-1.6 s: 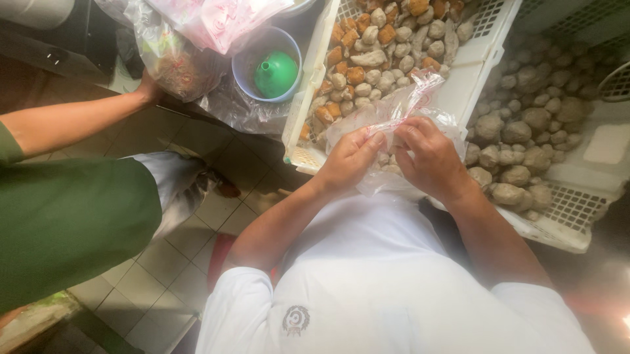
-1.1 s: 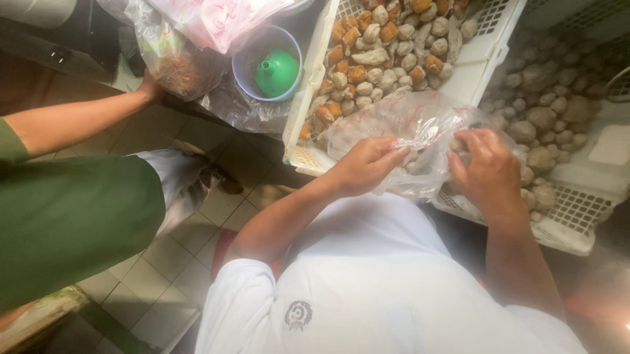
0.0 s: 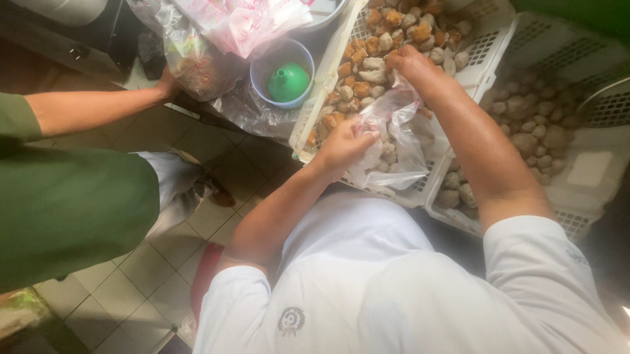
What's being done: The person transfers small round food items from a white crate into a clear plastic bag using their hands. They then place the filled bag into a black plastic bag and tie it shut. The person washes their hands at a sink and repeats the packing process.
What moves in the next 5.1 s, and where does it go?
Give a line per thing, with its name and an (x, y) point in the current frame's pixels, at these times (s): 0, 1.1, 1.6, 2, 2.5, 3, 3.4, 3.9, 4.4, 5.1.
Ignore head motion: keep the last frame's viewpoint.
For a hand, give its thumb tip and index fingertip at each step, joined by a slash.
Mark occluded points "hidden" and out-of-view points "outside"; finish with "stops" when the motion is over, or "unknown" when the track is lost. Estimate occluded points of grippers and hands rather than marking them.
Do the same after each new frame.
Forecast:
clear plastic bag: (389, 143) (377, 139) (384, 142) (401, 148) (378, 164) (400, 158) (396, 154) (393, 154) (395, 150) (387, 150)
small pale meatball: hidden hidden hidden hidden hidden hidden hidden (412, 61) (442, 63) hidden
left hand: (380, 131)/(384, 120) (347, 116)/(356, 110) (351, 118)/(362, 122) (358, 113)/(368, 114) (334, 126)/(347, 129) (362, 121)/(372, 125) (363, 120)/(376, 119) (357, 113)/(369, 117) stops
right hand: (396, 77)/(390, 66) (389, 152)/(388, 146) (379, 157)/(380, 121) (458, 149)/(448, 135) (428, 179)/(423, 172) (389, 58)/(389, 40) (406, 47)/(419, 36) (408, 67)/(418, 54) (429, 69)/(438, 60) (403, 87)/(404, 73)

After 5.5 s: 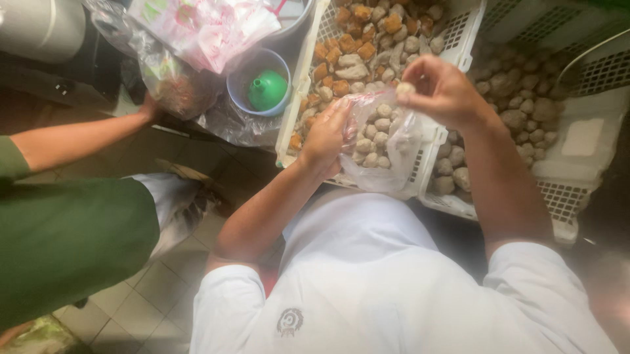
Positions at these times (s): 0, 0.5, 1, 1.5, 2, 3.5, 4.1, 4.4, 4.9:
left hand: (347, 101)/(360, 104) (337, 109)/(350, 110) (338, 103)/(351, 106) (342, 101)/(355, 104) (339, 97)/(355, 97) (335, 100)/(353, 98) (335, 96)/(352, 95) (337, 96)/(354, 93) (336, 90)/(352, 88)
right hand: (399, 98)/(404, 86) (435, 37)/(443, 27) (409, 45)/(420, 34) (399, 37)/(410, 21) (408, 46)/(424, 30) (390, 15)/outside (392, 26)/(392, 8) (365, 31)/(363, 13) (376, 131)/(367, 118)

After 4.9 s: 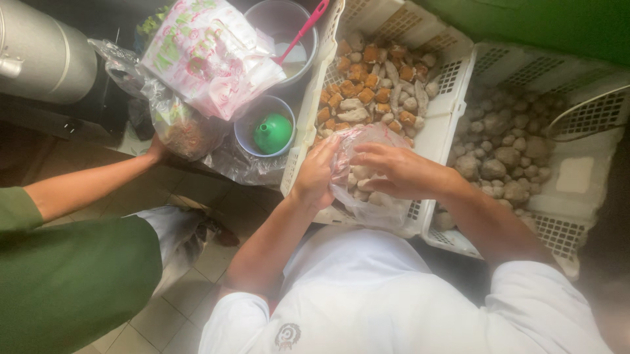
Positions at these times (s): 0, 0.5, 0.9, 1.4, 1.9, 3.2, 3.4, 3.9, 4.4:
right hand: (374, 176)/(365, 165) (385, 66)/(387, 48) (395, 81)/(401, 68) (418, 99)/(419, 94) (432, 98)/(432, 90) (398, 127)/(398, 117) (367, 172)/(368, 167) (358, 63)/(359, 56) (350, 73)/(358, 57)

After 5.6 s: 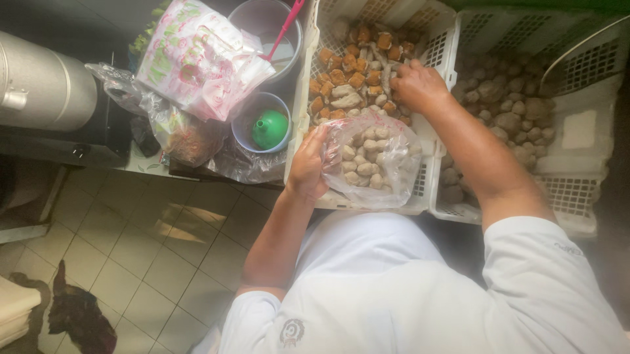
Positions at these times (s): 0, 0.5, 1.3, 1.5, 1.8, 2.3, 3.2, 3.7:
right hand: (402, 94)/(398, 86) (380, 136)/(377, 126) (400, 92)/(391, 83) (395, 94)/(396, 79) (400, 87)/(402, 75) (376, 69)/(379, 63) (378, 90)/(373, 63) (386, 137)/(382, 126)

